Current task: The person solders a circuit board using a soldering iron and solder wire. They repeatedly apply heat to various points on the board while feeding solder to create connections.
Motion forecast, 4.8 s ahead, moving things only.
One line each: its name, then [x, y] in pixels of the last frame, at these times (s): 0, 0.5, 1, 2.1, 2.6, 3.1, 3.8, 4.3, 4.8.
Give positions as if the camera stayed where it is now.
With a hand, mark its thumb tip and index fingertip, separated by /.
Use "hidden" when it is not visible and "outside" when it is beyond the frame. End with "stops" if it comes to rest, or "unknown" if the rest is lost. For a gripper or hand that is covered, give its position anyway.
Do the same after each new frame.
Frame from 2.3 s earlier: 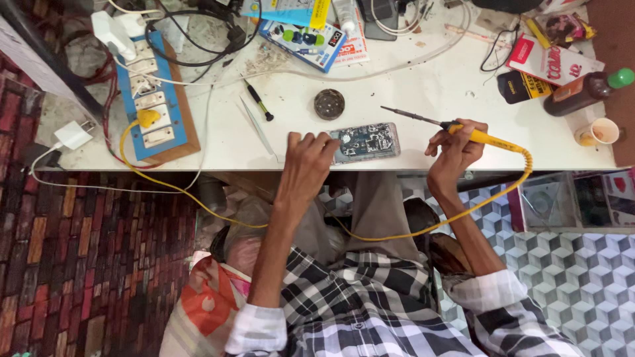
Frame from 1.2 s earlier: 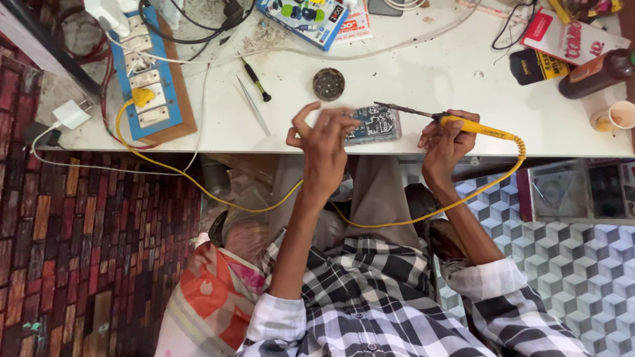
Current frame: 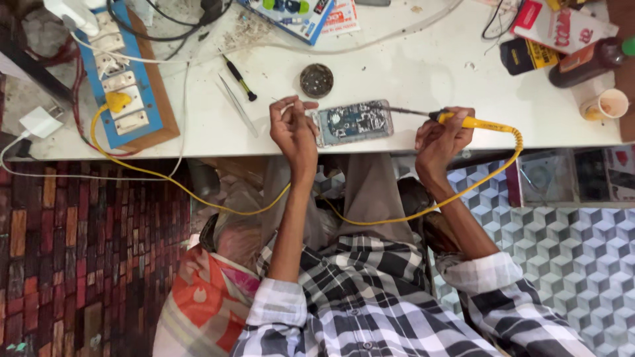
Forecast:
yellow soldering iron: [454, 120] [461, 118] [459, 114] [450, 113] [448, 113] [442, 113] stops
left hand: [298, 103]/[297, 100] [303, 107]/[303, 106] [308, 119]/[309, 113] [304, 132]/[308, 119] stops
right hand: [466, 114]/[448, 114] [473, 112]/[454, 113] [475, 106]/[453, 109] [457, 104]/[441, 105] [453, 105]/[440, 107] [446, 105]/[435, 107] stops

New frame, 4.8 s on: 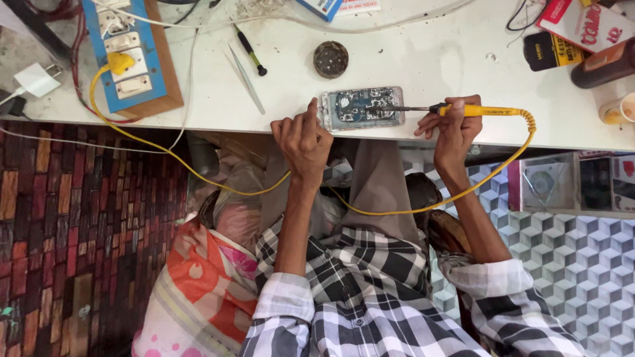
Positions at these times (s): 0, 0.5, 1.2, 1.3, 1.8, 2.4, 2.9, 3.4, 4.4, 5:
yellow soldering iron: [454, 110] [456, 109] [454, 111] [455, 110] [457, 111] [462, 108] [466, 112] [483, 112] [474, 112] [472, 114]
thin solder wire: hidden hidden [303, 75] [288, 61] [299, 59] stops
metal tweezers: [246, 79] [246, 79] [246, 79] [246, 79] [246, 79] [246, 79] [246, 79] [268, 68] [325, 118] [332, 76]
left hand: [307, 121]/[313, 99] [308, 122]/[313, 99] [268, 95]/[268, 81] [260, 85]/[254, 70] [334, 125]/[314, 87] [261, 103]/[266, 66] [260, 74]/[231, 52] [260, 93]/[252, 92] [302, 117]/[300, 121] [291, 78]/[293, 78]
right hand: [460, 102]/[448, 104] [462, 101]/[451, 102] [460, 103]/[449, 103] [460, 103]/[449, 103] [460, 102]/[451, 103] [468, 103]/[456, 101] [473, 109]/[461, 103] [487, 108]/[476, 103] [482, 110]/[470, 103] [480, 112]/[468, 105]

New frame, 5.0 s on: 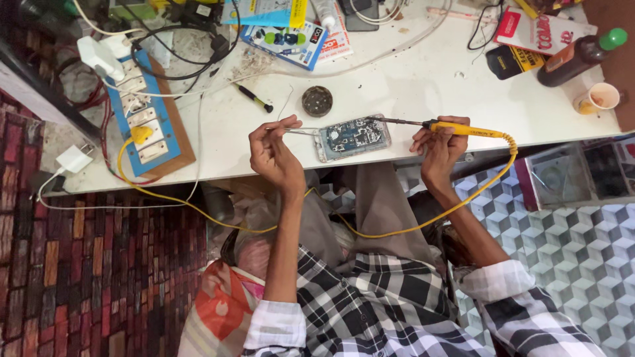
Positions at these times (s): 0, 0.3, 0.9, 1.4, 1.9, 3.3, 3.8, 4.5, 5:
yellow soldering iron: [446, 127] [446, 129] [440, 135] [441, 137] [441, 137] [455, 138] [462, 154] [452, 148] [462, 146]
metal tweezers: [295, 131] [301, 123] [287, 117] [298, 112] [300, 110] [335, 123] [328, 125] [316, 128] [313, 121]
blue circuit board: [354, 136] [354, 136] [354, 136] [354, 136] [354, 136] [367, 152] [369, 141] stops
silver phone frame: [352, 139] [352, 139] [352, 139] [352, 139] [352, 139] [366, 155] [365, 143] stops
left hand: [276, 127]/[278, 126] [280, 122]/[284, 121] [275, 118]/[278, 111] [275, 111]/[278, 106] [276, 110]/[279, 105] [314, 115]/[301, 97] [327, 125]/[307, 105] [318, 123]/[323, 115] [307, 122]/[311, 117]
right hand: [452, 125]/[442, 120] [451, 128]/[442, 122] [445, 135]/[436, 129] [447, 139]/[435, 130] [446, 138]/[436, 132] [464, 130]/[448, 136] [464, 145]/[457, 148] [450, 137]/[448, 144] [468, 138]/[456, 138]

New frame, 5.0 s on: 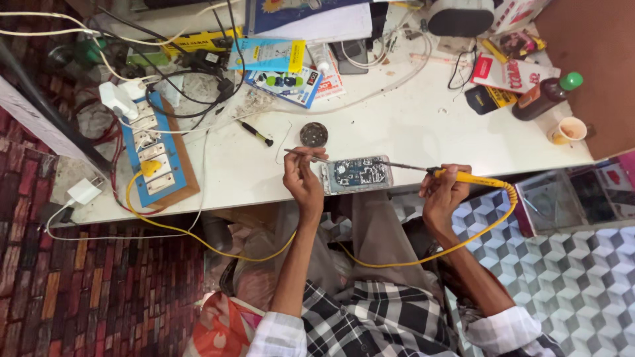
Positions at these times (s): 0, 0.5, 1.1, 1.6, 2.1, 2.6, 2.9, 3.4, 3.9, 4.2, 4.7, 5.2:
yellow soldering iron: [450, 176] [444, 177] [440, 179] [441, 178] [441, 180] stops
right hand: [455, 168]/[445, 169] [451, 170]/[439, 171] [444, 171]/[436, 173] [447, 171]/[437, 172] [446, 173]/[436, 175] [445, 172]/[435, 174] [444, 173]/[435, 174] stops

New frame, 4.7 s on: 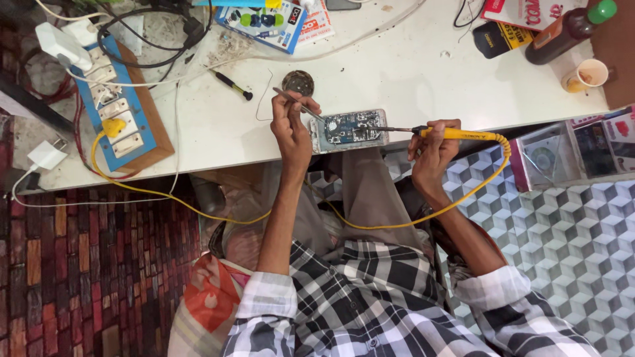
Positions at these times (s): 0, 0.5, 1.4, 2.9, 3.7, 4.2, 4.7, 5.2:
metal tweezers: [299, 104] [301, 103] [290, 128] [294, 109] [302, 113] [306, 105] [303, 95] [302, 96]
left hand: [295, 100]/[300, 97] [296, 99]/[300, 94] [289, 127]/[290, 121] [292, 107]/[295, 103] [297, 108]/[304, 108] [303, 99]/[309, 96] [307, 97]/[305, 80] [304, 96]/[306, 85]

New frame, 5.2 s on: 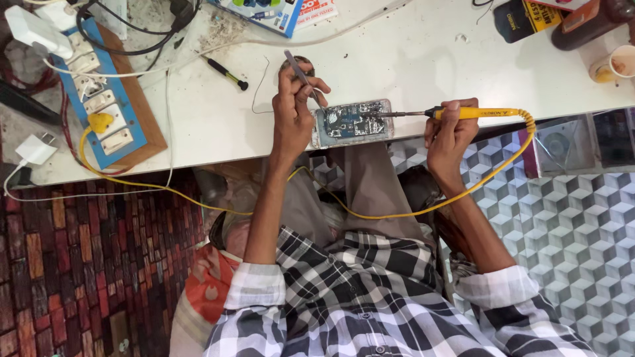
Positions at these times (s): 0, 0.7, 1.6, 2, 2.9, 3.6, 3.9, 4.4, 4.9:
yellow soldering iron: [451, 113] [451, 112] [458, 110] [461, 117] [458, 95] [450, 95] [445, 99] stops
metal tweezers: [305, 82] [310, 89] [314, 97] [314, 103] [311, 91] [304, 93] stops
blue circuit board: [355, 120] [355, 120] [356, 121] [358, 118] [349, 102] [346, 97] [342, 103] [341, 99] [338, 105]
left hand: [306, 83]/[309, 70] [307, 93]/[313, 81] [313, 108]/[320, 94] [313, 101]/[317, 96] [306, 99]/[310, 80] [299, 101]/[302, 85] [302, 90]/[310, 88] [296, 94]/[302, 84] [300, 100]/[308, 91]
right hand: [455, 103]/[447, 108] [456, 102]/[446, 108] [460, 93]/[454, 104] [462, 102]/[451, 109] [444, 90]/[451, 85] [441, 91]/[439, 88] [439, 88]/[436, 92] stops

